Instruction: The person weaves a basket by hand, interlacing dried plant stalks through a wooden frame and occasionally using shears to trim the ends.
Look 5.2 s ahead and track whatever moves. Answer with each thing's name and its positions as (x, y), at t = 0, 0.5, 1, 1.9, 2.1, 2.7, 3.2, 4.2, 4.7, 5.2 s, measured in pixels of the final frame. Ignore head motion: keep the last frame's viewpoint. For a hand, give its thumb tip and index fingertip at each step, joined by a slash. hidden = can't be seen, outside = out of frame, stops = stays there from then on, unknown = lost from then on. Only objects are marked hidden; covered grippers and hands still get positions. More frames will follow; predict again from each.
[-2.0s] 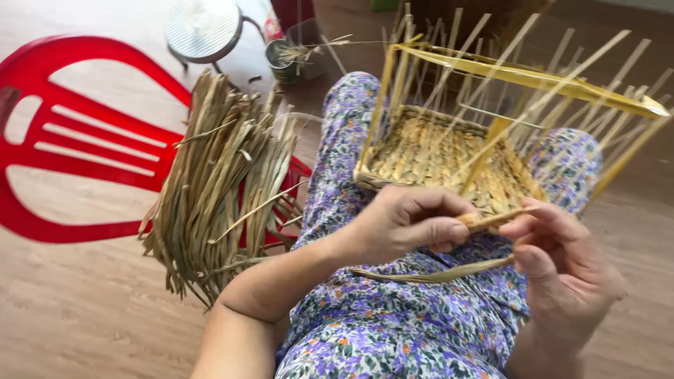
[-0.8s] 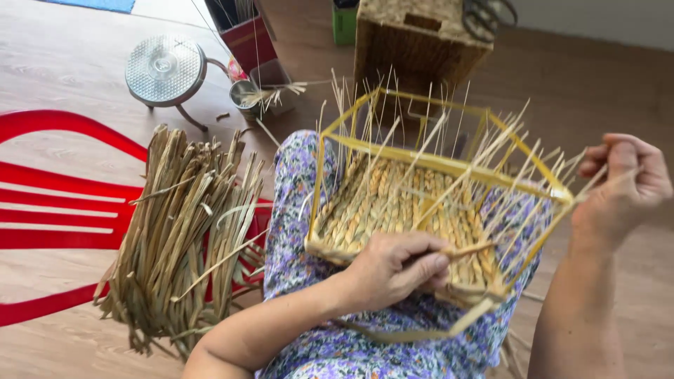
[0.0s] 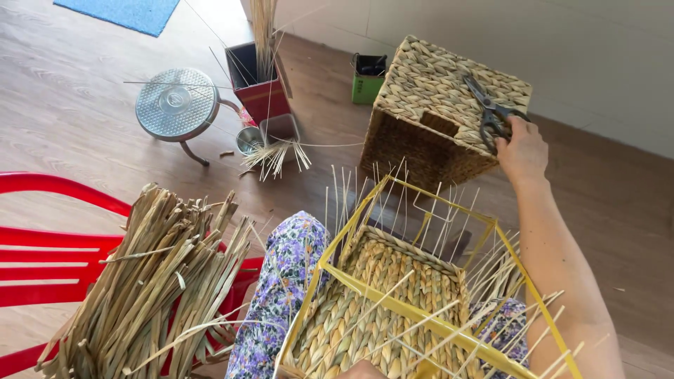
half-woven basket with yellow frame: (395, 295) (391, 307) outside outside (400, 375) (395, 336) (420, 361) outside outside outside
dark metal shears: (491, 112) (552, 150) outside outside outside (499, 140) (501, 143) hidden hidden hidden
left hand: outside outside outside/(401, 378) outside outside outside outside outside outside outside
right hand: (498, 139)/(509, 117) (554, 168)/(563, 140) outside unknown

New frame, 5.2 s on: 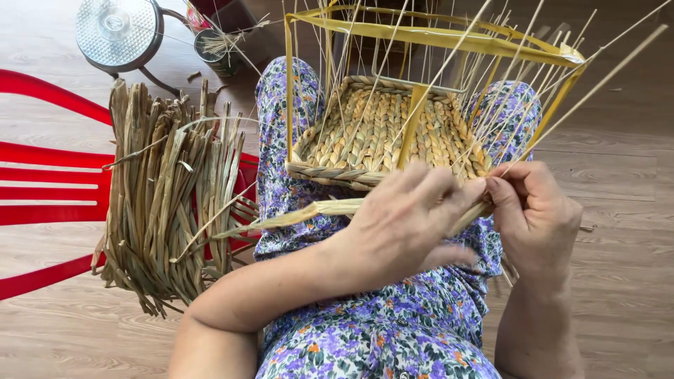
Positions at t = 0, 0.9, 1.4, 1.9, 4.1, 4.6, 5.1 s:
half-woven basket with yellow frame: (400, 116) (402, 124) (402, 119) (393, 118) hidden (427, 107) (412, 123)
left hand: (468, 249)/(477, 189) (394, 289)/(370, 254) (453, 189)/(460, 183) (459, 221)/(475, 202) (153, 158)/(150, 155) (181, 151)/(175, 150) (14, 78)/(30, 104)
right hand: (490, 176)/(493, 175) (464, 199)/(464, 192) (474, 187)/(477, 181) (473, 180)/(475, 173) unknown

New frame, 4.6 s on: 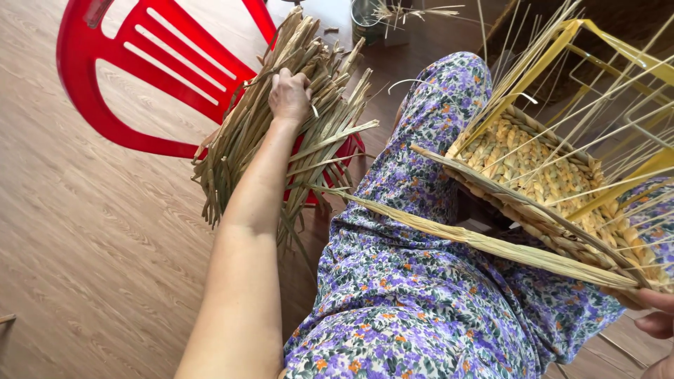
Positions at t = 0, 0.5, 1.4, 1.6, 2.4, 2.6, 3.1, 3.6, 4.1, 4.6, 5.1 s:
half-woven basket with yellow frame: (558, 168) (565, 180) (608, 177) (605, 177) (602, 177) (607, 175) (620, 174) (611, 171) (609, 173) (594, 174) (640, 175)
long dried plant stalk: hidden outside (488, 195) (484, 195) (472, 195) (476, 193) (444, 182) (450, 199) (434, 186) (448, 206) (454, 212)
left hand: (311, 88)/(307, 84) outside (627, 275)/(628, 266) (625, 285)/(630, 268) (591, 270)/(592, 261) (593, 264)/(600, 254) (665, 287)/(633, 253) (672, 245)/(656, 237) (571, 246)/(619, 177) (542, 243)/(556, 231) (545, 126)/(558, 213)
right hand: (620, 337)/(632, 301) outside (626, 309)/(641, 320) (609, 308)/(635, 318) (660, 280)/(669, 275) outside (612, 258)/(623, 259) (623, 263)/(629, 257) (604, 253)/(608, 237) (662, 278)/(663, 269) (582, 248)/(583, 237)

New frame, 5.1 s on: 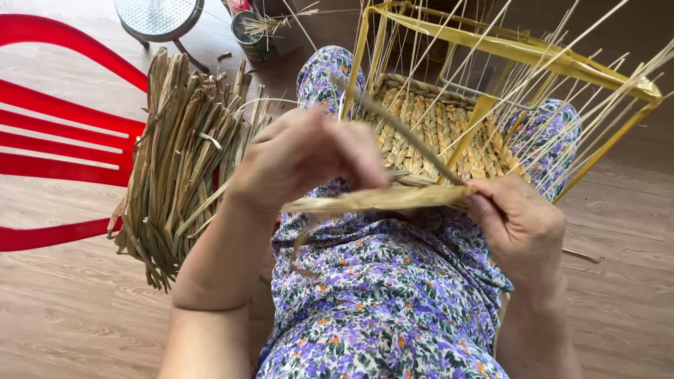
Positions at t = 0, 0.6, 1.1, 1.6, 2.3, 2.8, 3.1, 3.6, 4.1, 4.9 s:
half-woven basket with yellow frame: (455, 121) (458, 118) (456, 120) (461, 123) (452, 120) (460, 118) (457, 119) (463, 121) (470, 127) (458, 130)
long dried plant stalk: (353, 201) (398, 134) (310, 150) (315, 144) (286, 151) (286, 137) (293, 121) (293, 146) (300, 163) (341, 158)
left hand: (302, 124)/(360, 194) (467, 147)/(483, 174) (406, 178)/(402, 163) (410, 212)/(431, 182) (419, 195)/(431, 176) (434, 161)/(440, 121) (459, 162)/(465, 107) (411, 135)/(412, 139) (402, 138)/(411, 137) (312, 152)/(323, 151)
right hand: (468, 192)/(464, 183) (478, 178)/(479, 169) (469, 186)/(476, 179) (482, 200)/(485, 177) (473, 175)/(470, 163) (471, 161)/(486, 153) (455, 161)/(461, 161) (511, 186)/(510, 166) (570, 195)/(568, 191) (572, 192)/(569, 185)

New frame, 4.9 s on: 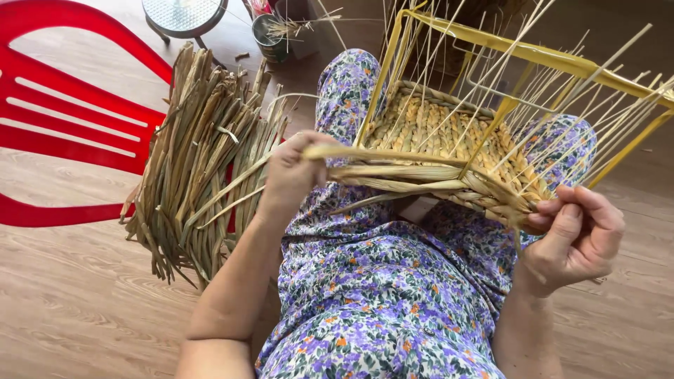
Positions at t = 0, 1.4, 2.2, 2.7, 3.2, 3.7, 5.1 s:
half-woven basket with yellow frame: (472, 135) (486, 132) (474, 135) (479, 138) (469, 139) stops
long dried plant stalk: (353, 155) (306, 160) (441, 108) (324, 143) (337, 156) (338, 93) hidden
left hand: (325, 147)/(335, 147) (415, 183)/(421, 167) (480, 147)/(464, 158) (421, 179)/(421, 124) (406, 211)/(432, 164) (412, 180)/(393, 151) (396, 176)/(388, 143)
right hand: (581, 203)/(578, 196) (472, 194)/(486, 166) (484, 172)/(487, 166) (451, 174)/(446, 156) (484, 167)/(489, 155) (435, 168)/(444, 161) (430, 168)/(438, 166)

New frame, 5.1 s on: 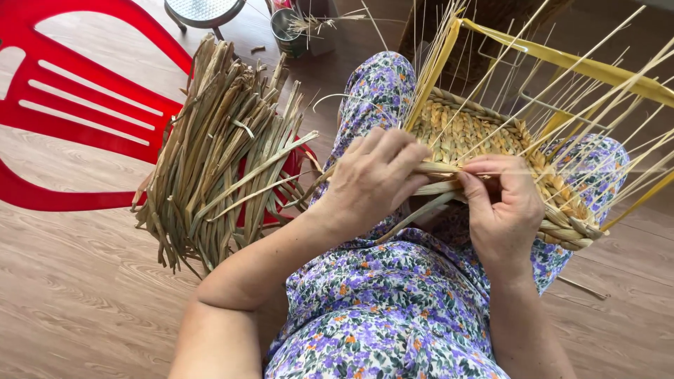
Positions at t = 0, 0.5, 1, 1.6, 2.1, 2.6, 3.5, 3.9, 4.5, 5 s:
half-woven basket with yellow frame: (511, 147) (506, 148) (507, 152) (503, 148) (503, 147) (503, 148) (497, 151) (499, 152) (504, 153) (504, 154)
left hand: (430, 180)/(426, 146) (439, 207)/(422, 173) (421, 183)/(424, 175) (461, 161)/(465, 159) (388, 165)/(397, 75) (422, 194)/(423, 142) (387, 207)/(383, 153) (378, 162)/(378, 150) (451, 143)/(448, 139) (409, 161)/(403, 119)
right hand: (462, 173)/(470, 172) (472, 168)/(481, 160) (444, 187)/(449, 169) (464, 179)/(473, 171) (453, 167)/(448, 156) (460, 167)/(472, 149) (438, 183)/(432, 150) (425, 180)/(426, 162) (453, 163)/(452, 153) (426, 168)/(421, 150)

